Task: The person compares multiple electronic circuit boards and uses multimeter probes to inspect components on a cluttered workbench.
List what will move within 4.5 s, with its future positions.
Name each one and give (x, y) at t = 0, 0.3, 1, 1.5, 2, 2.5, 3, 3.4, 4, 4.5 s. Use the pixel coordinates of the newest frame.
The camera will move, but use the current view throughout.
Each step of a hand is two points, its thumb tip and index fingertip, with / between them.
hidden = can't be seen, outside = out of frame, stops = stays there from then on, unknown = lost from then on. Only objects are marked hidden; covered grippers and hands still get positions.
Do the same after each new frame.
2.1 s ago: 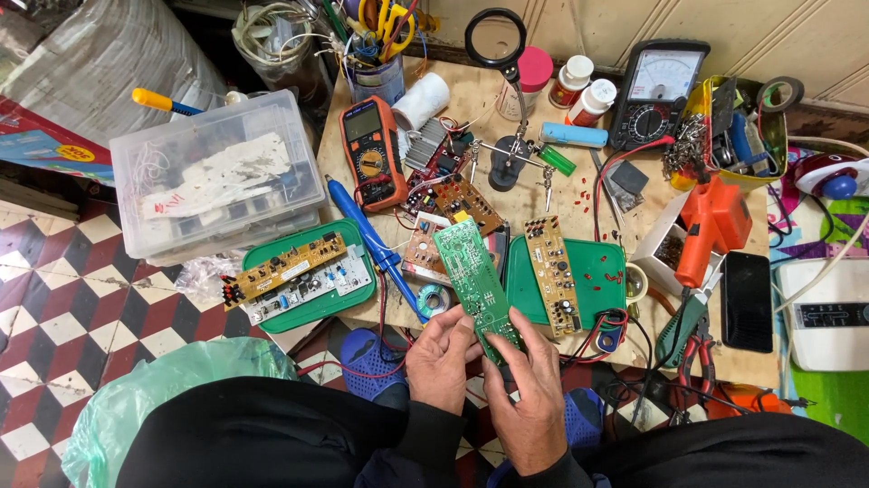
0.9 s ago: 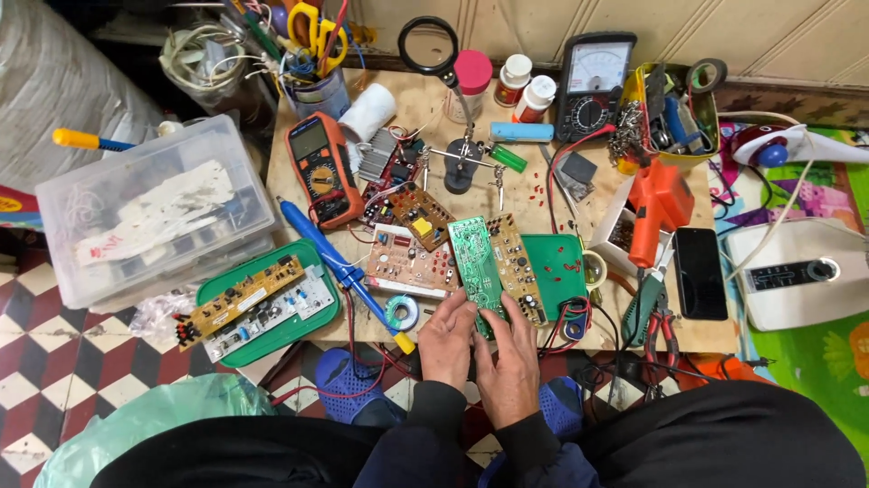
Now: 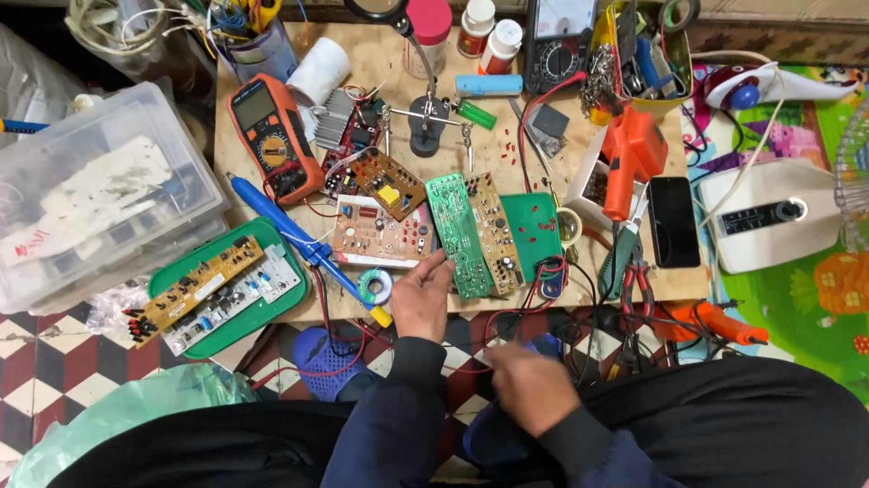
red test lead: (455, 369) (441, 364) (439, 391) (323, 369) (272, 359) (271, 399) (381, 414) (439, 393) (478, 388) (423, 338)
black test lead: hidden hidden hidden hidden hidden (507, 324) (509, 363) (508, 374) (514, 389) (473, 374)
left hand: (449, 263)/(443, 254) (445, 270)/(436, 259) (419, 395)/(408, 396) (332, 365)/(359, 330) (287, 353)/(295, 310) (250, 357)/(294, 315) (372, 367)/(387, 331) (453, 392)/(477, 382) (463, 390)/(501, 410) (436, 371)/(453, 364)
right hand: (507, 371)/(492, 358) (464, 386)/(458, 375) (483, 414)/(480, 411) (603, 360)/(586, 333) (507, 377)/(505, 371) (504, 347)/(518, 346) (504, 333)/(492, 349) (541, 326)/(511, 323) (542, 329)/(505, 315) (604, 329)/(628, 307)

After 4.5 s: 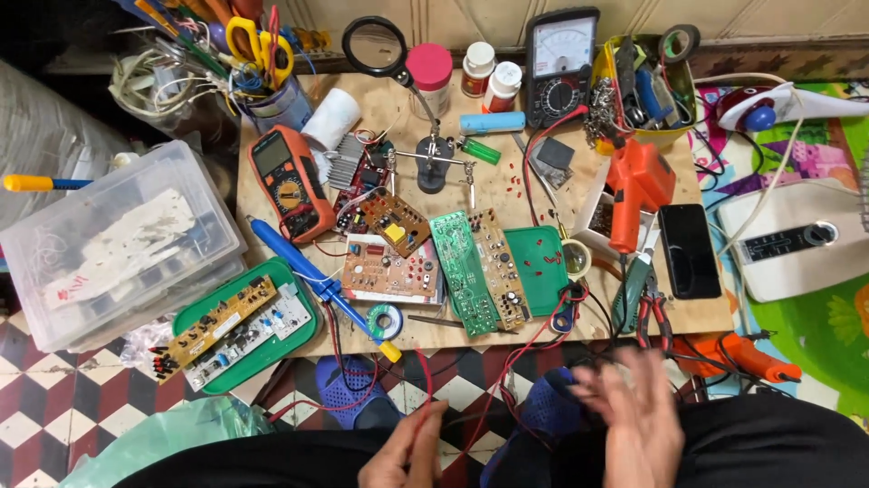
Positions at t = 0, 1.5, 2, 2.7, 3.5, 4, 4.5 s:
red test lead: (426, 380) (465, 364) (483, 373) (484, 386) (441, 305) (447, 298) (459, 303)
black test lead: (475, 418) (477, 415) (474, 387) (479, 393) hidden hidden hidden
left hand: (438, 414)/(457, 406) (468, 406)/(471, 372) (462, 407)/(471, 378) (467, 408)/(480, 382) (446, 312)/(456, 298) (453, 309)/(461, 295) (469, 312)/(474, 294)
right hand: (610, 372)/(636, 348) (482, 454)/(479, 388) (542, 355)/(516, 341) (511, 359)/(486, 364) (460, 325)/(487, 282) (465, 328)/(488, 285) (476, 330)/(483, 291)

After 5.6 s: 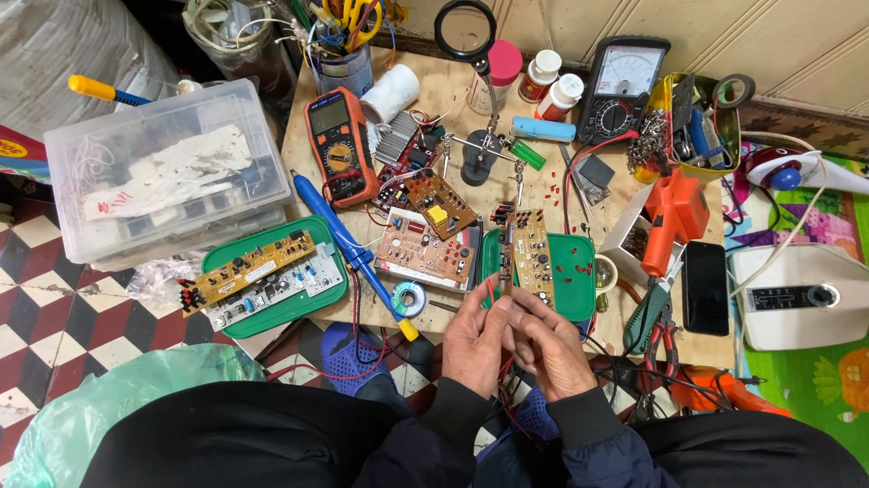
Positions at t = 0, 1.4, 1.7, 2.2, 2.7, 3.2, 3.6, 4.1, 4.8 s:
right hand: (510, 314)/(507, 288) (516, 308)/(510, 319) (516, 308)/(496, 302) (516, 306)/(499, 307) (514, 308)/(494, 296) (520, 304)/(519, 325) (515, 305)/(503, 315) (513, 310)/(498, 292) (516, 305)/(495, 307)

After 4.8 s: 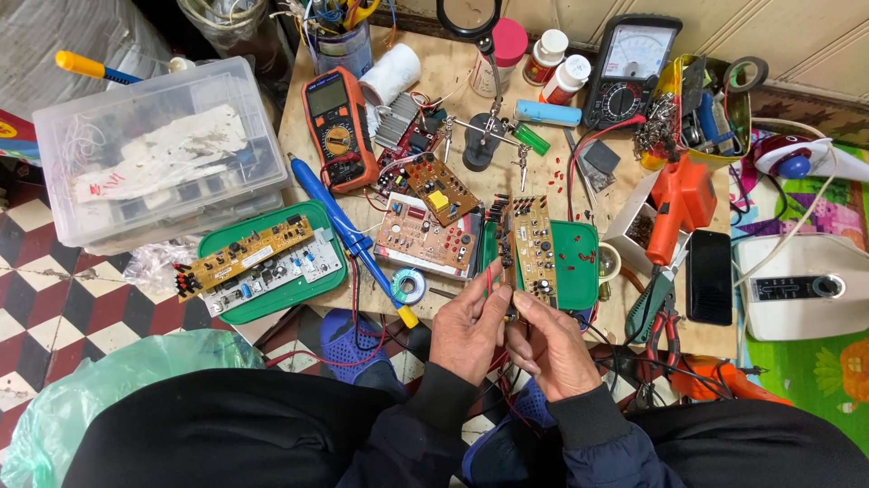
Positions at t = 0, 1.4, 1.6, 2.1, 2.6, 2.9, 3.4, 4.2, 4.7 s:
red test lead: (490, 279) (480, 295) (479, 294) (473, 290) (474, 291) (475, 287) (472, 286) (475, 307) (478, 303)
black test lead: hidden hidden hidden (531, 288) (518, 286) (515, 284) (512, 283) (504, 302) (498, 306)
left hand: (505, 293)/(501, 260) (480, 282)/(485, 269) (480, 282)/(479, 266) (473, 280)/(477, 271) (478, 283)/(480, 279) (479, 284)/(479, 278) (480, 287)/(478, 280) (492, 305)/(489, 303) (492, 307)/(481, 303)
right hand: (517, 298)/(496, 299) (499, 305)/(530, 282) (496, 306)/(530, 280) (525, 297)/(534, 267) (530, 292)/(519, 283) (514, 287)/(509, 279) (506, 283)/(505, 278) (508, 301)/(498, 306) (508, 302)/(500, 308)

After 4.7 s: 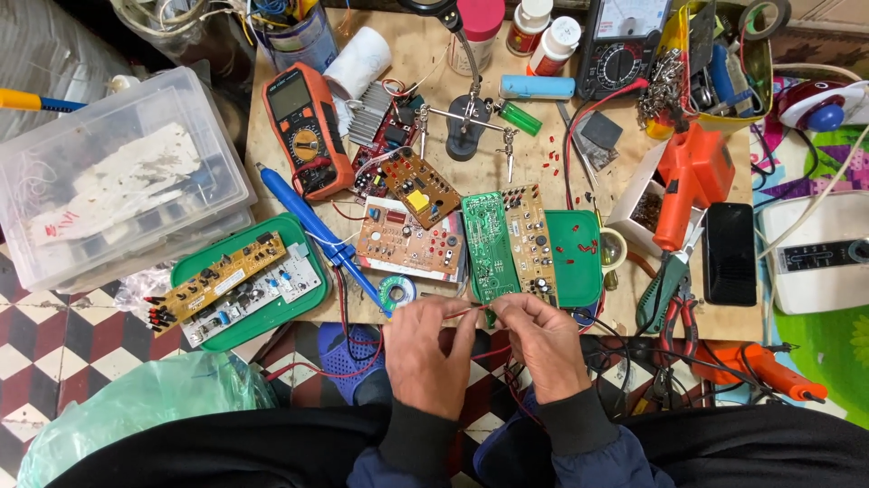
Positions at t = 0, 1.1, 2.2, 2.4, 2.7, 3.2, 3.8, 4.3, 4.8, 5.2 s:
red test lead: (464, 312) (444, 282) stops
black test lead: (490, 309) (495, 286) (490, 282) (488, 282) (488, 283) (494, 278) stops
left hand: (480, 316)/(468, 312) (473, 282)/(471, 285) stops
right hand: (500, 305)/(492, 311) (504, 290)/(496, 282) (491, 279)/(492, 283) stops

